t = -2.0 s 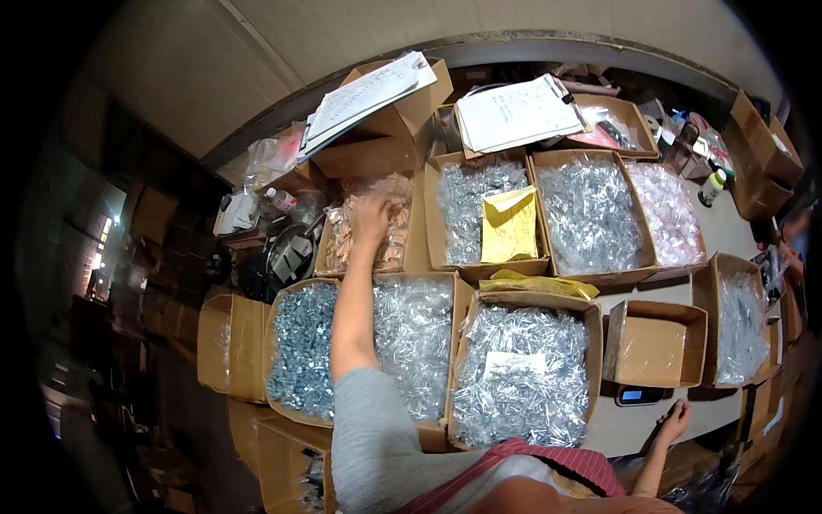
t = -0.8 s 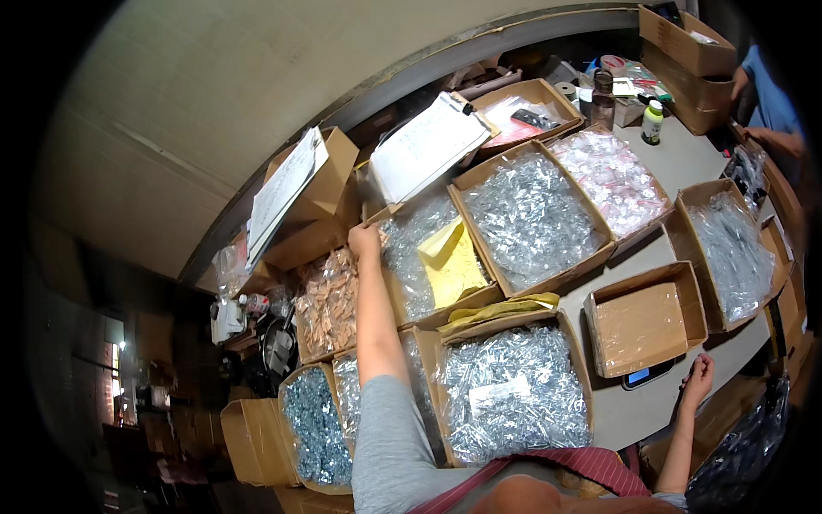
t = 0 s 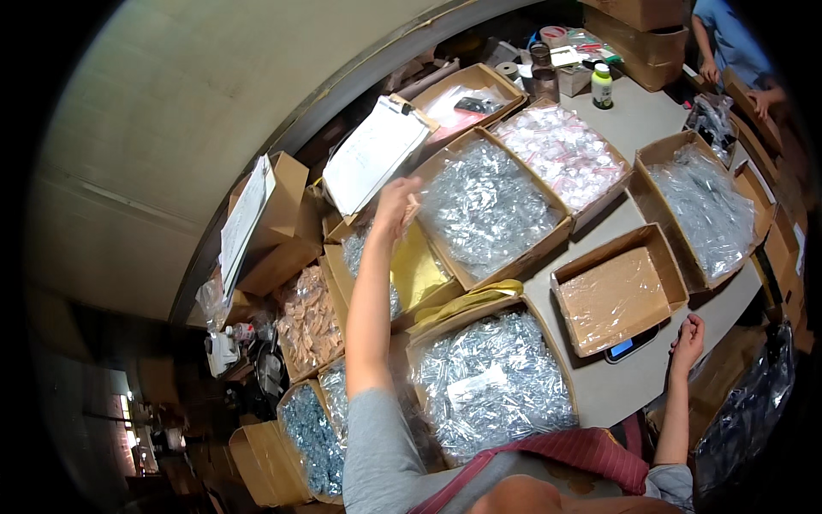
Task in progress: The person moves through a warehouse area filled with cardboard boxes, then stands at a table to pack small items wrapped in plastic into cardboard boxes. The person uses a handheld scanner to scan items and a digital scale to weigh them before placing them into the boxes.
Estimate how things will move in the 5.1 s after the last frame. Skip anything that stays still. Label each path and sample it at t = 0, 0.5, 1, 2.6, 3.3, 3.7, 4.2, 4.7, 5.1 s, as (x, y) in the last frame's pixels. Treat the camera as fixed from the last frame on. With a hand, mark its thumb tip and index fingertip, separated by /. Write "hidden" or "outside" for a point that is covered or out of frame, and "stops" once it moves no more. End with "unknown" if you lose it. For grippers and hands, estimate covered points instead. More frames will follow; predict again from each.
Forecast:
small bag of wooden dowels: (410, 209) (415, 205) (604, 263) hidden hidden hidden hidden hidden hidden
small bag of silver screws: hidden hidden hidden hidden hidden (578, 399) (620, 301) hidden hidden
small bag of silver fasteners: hidden hidden hidden hidden hidden hidden (378, 423) (421, 458) (407, 448)
left hand: (418, 182)/(417, 186) (416, 178)/(421, 182) (618, 250)/(609, 245) (564, 369)/(561, 345) (408, 364)/(401, 355) (546, 414)/(543, 387) (390, 418)/(372, 413) (407, 472)/(408, 461) (327, 467)/(322, 466)
right hand: (687, 320)/(689, 317) (682, 322)/(680, 319) (681, 321)/(679, 317) (683, 248)/(670, 249) (625, 360)/(618, 344) (589, 387)/(565, 370) (616, 311)/(606, 303) (419, 447)/(411, 434) (398, 451)/(401, 446)

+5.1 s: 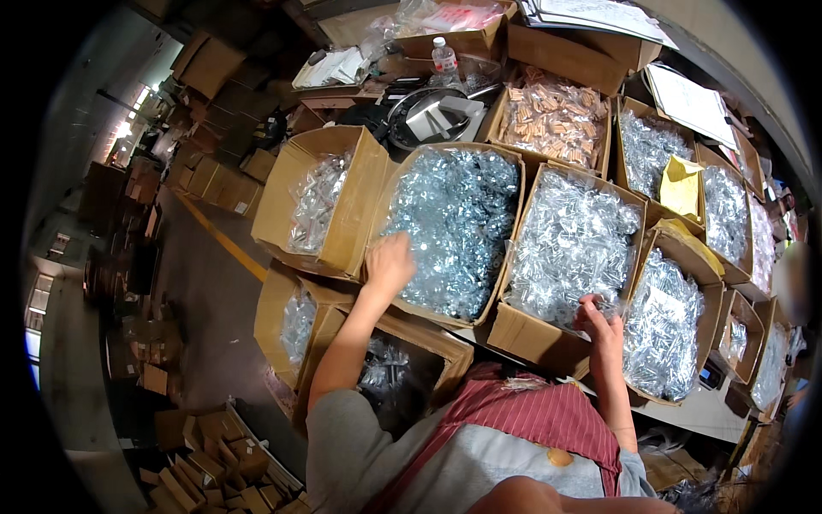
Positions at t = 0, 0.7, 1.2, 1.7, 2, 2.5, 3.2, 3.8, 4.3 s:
small bag of silver fasteners: (601, 307) (568, 308) (580, 356) hidden hidden hidden hidden hidden hidden
small bag of bluish metal fittings: (389, 244) (578, 326) (573, 347) hidden hidden hidden hidden hidden hidden
small clear zip bag of hardware: hidden (304, 208) (543, 321) (751, 315) hidden hidden hidden hidden hidden
bagged long gray metal plates: hidden hidden hidden hidden hidden (321, 316) (313, 292) (459, 348) (742, 324)
left hand: (410, 253)/(404, 247) (306, 205)/(299, 199) (534, 312)/(534, 307) (451, 302)/(457, 291) (307, 307)/(309, 297) (314, 299)/(310, 296) (319, 292)/(310, 290) (436, 332)/(450, 320) (424, 350)/(430, 330)
right hand: (591, 303)/(585, 300) (584, 289)/(565, 281) (570, 314)/(545, 296) (745, 310)/(756, 303) (697, 327)/(701, 322) (677, 333)/(698, 326) (675, 329)/(695, 324) (504, 395)/(516, 357) (735, 328)/(730, 321)

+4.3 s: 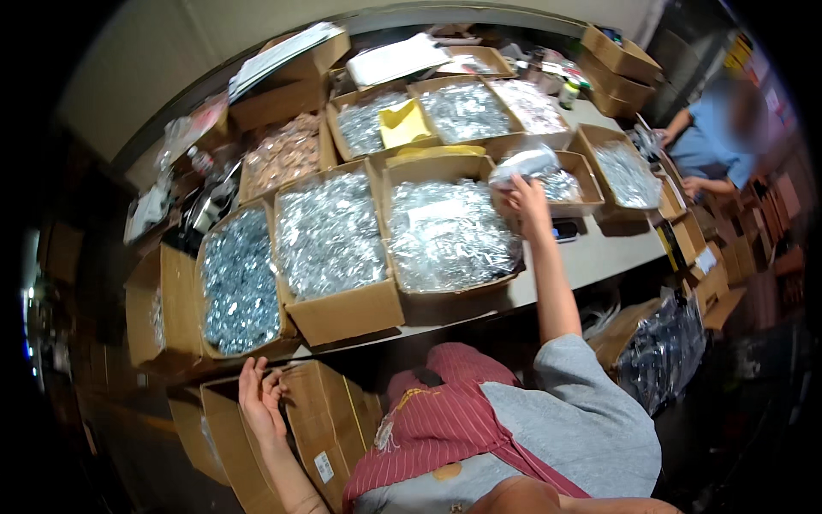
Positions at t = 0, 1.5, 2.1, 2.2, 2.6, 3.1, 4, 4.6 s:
bunch of plastic-wrapped black metal legs: hidden (280, 431) (333, 513) outside outside outside outside outside
left hand: (249, 371)/(252, 358) (278, 427)/(285, 431) outside/(311, 496) outside/(299, 510) outside/(279, 511) outside/(269, 512) outside outside
right hand: (516, 174)/(514, 176) (346, 277)/(328, 267) (278, 499)/(270, 493) (269, 465)/(251, 465) (304, 452)/(292, 449) (252, 467)/(249, 469) (265, 448)/(264, 459) (307, 486)/(307, 488)

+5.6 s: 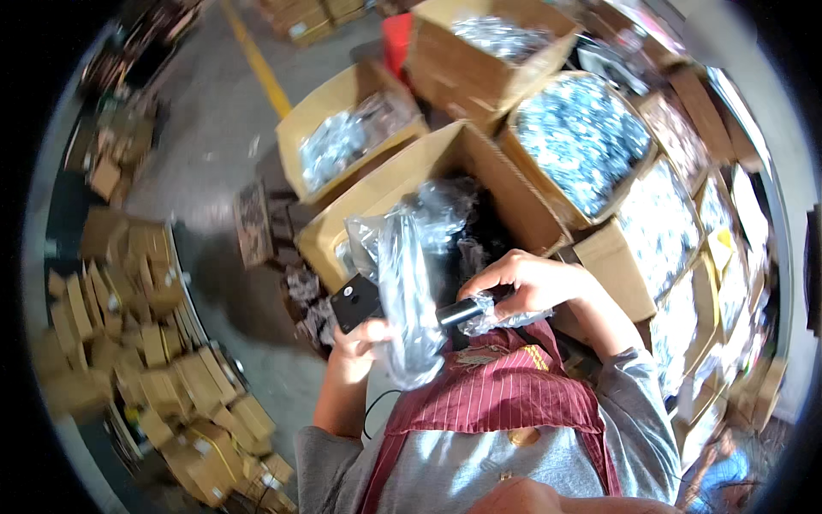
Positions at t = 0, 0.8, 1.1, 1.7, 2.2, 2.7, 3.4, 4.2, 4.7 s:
bunch of plastic-wrapped black metal legs: (401, 302) (622, 449) (626, 448) (693, 376) (683, 346) (679, 349) stops
left hand: (383, 331)/(410, 287) (616, 458)/(623, 446) (643, 431)/(635, 436) (696, 381)/(700, 362) (695, 338)/(694, 322) (688, 341)/(686, 331) stops
right hand: (497, 322)/(463, 302) (645, 443)/(653, 421) (648, 445)/(655, 430) (699, 431)/(705, 424) (690, 415)/(673, 407) (678, 411)/(679, 402) (674, 432)/(667, 429) (700, 427)/(696, 418) (702, 409)/(701, 400)

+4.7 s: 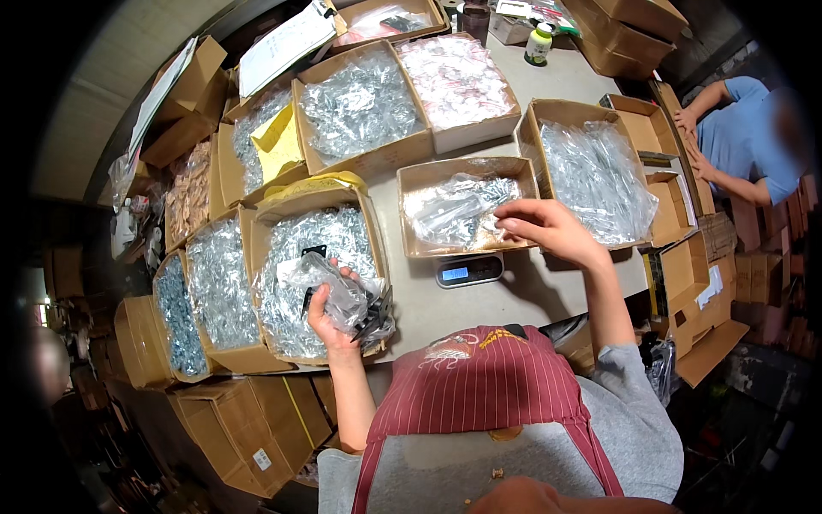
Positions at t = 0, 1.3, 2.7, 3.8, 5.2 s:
small bag of wooden dowels: hidden hidden (507, 213) (532, 204) (558, 295)
bagged long gray metal plates: (448, 208) (564, 177) (487, 280) stops
right hand: (509, 228)/(500, 214) (595, 153)/(564, 139) (517, 174)/(531, 175) (552, 193)/(547, 180) (575, 290)/(577, 285)

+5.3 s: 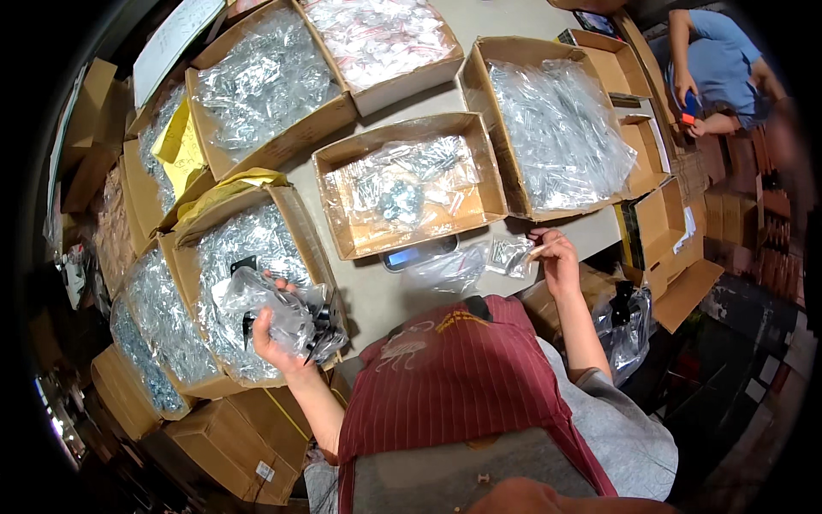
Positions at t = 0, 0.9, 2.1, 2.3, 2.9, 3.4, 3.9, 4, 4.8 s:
right hand: (544, 250)/(546, 245) (483, 204)/(476, 188) (432, 211)/(421, 199) (443, 218)/(419, 210) (414, 217)/(400, 193) (403, 218)/(391, 171) (410, 207)/(415, 160) (411, 206)/(414, 163) (431, 211)/(414, 189)

